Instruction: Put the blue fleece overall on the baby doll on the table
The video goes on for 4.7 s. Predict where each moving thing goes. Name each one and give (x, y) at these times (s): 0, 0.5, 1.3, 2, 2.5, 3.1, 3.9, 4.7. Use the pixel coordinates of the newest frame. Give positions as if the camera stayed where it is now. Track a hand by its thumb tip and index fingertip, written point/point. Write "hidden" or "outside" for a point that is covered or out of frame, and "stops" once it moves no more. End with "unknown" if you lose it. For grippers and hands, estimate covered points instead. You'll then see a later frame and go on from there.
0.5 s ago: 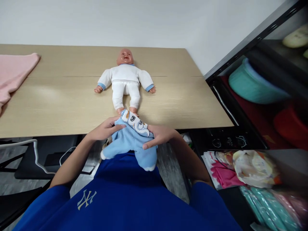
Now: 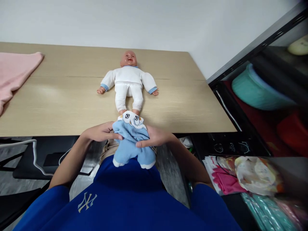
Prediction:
blue fleece overall: (132, 140) (131, 131) (130, 123) (128, 120) (129, 117) (129, 109) (133, 108) (135, 105)
left hand: (125, 140)/(124, 140) (123, 137)/(125, 134) (121, 119)/(121, 125) (119, 122)/(118, 122) (120, 119)/(117, 113) (119, 112)/(119, 111) (118, 93)/(115, 93) (136, 105)/(135, 101)
right hand: (134, 145)/(124, 132) (133, 126)/(124, 120) (134, 126)/(123, 117) (128, 119)/(128, 118) (127, 118)/(126, 111) (129, 111)/(132, 108) (143, 102)/(142, 98) (144, 97)/(149, 92)

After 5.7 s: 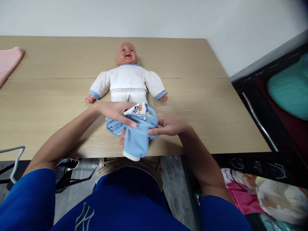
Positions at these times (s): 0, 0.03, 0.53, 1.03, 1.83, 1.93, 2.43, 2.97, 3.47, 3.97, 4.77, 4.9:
blue fleece overall: (136, 128) (136, 129) (136, 124) (137, 120) (141, 129) (141, 132) (141, 130) (140, 127) (137, 124) (133, 122) (130, 108) (129, 106)
left hand: (136, 131)/(140, 123) (133, 133)/(137, 126) (139, 121)/(143, 118) (133, 125)/(138, 119) (137, 131)/(139, 122) (136, 132)/(137, 122) (139, 132)/(141, 119) (137, 130)/(143, 116) (139, 130)/(138, 122) (126, 125)/(123, 114) (115, 91)/(112, 92) (116, 90)/(115, 93)
right hand: (147, 136)/(147, 132) (148, 132)/(147, 130) (154, 142)/(140, 131) unknown

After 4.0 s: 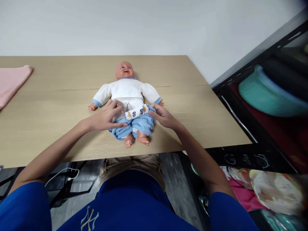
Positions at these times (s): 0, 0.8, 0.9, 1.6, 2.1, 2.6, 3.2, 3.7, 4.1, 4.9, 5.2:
blue fleece overall: (133, 124) (129, 113) (129, 111) (130, 113) (129, 111) (129, 110) (128, 108) (129, 107) (130, 105) (130, 109) (130, 108)
left hand: (128, 126)/(124, 117) (117, 98)/(113, 99) (118, 97)/(116, 101) (113, 99)/(111, 102) (116, 95)/(112, 97) (113, 99)/(110, 101) (113, 104)/(111, 104) (112, 96)/(112, 100) (108, 94)/(109, 93) (110, 95)/(112, 95) (111, 95)/(112, 95)
right hand: (148, 113)/(148, 114) (138, 98)/(141, 99) (138, 95)/(140, 97) (141, 101)/(142, 102) (135, 95)/(141, 98) (143, 96)/(144, 99) (143, 101)/(145, 101) (145, 94)/(141, 95) (147, 93)/(144, 95) (146, 97)/(144, 97) (146, 97)/(144, 97)

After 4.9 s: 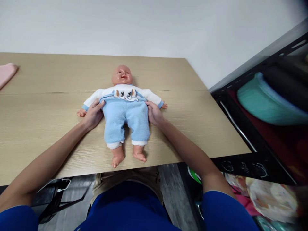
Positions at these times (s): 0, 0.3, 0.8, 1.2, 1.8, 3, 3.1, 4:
left hand: (104, 100)/(106, 100) (105, 101)/(107, 100) (103, 100)/(104, 101) (101, 98)/(102, 100) (100, 99)/(105, 101) (106, 103)/(106, 106) (105, 102)/(105, 105) (101, 102)/(100, 104)
right hand: (143, 102)/(141, 102) (144, 102)/(141, 101) (143, 100)/(144, 101) (142, 101)/(144, 103) (143, 101)/(143, 102) (143, 103)/(143, 105) (143, 104)/(146, 108) unknown

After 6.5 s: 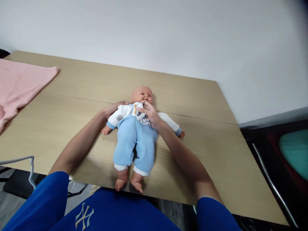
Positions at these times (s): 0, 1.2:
left hand: (129, 100)/(129, 106) (154, 117)/(155, 112)
right hand: (135, 108)/(140, 106) (172, 134)/(178, 125)

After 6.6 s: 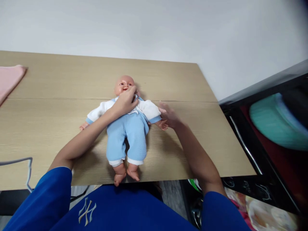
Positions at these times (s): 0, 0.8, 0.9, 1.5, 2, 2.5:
left hand: (135, 99)/(139, 96) (140, 102)/(139, 100) (140, 102)/(139, 100) (126, 107)/(125, 104) (113, 120)/(109, 116) (122, 180)/(109, 153)
right hand: (150, 106)/(144, 112) (163, 112)/(163, 110) (162, 113)/(163, 110) (148, 120)/(145, 116) (145, 113)/(146, 113) (122, 178)/(121, 153)

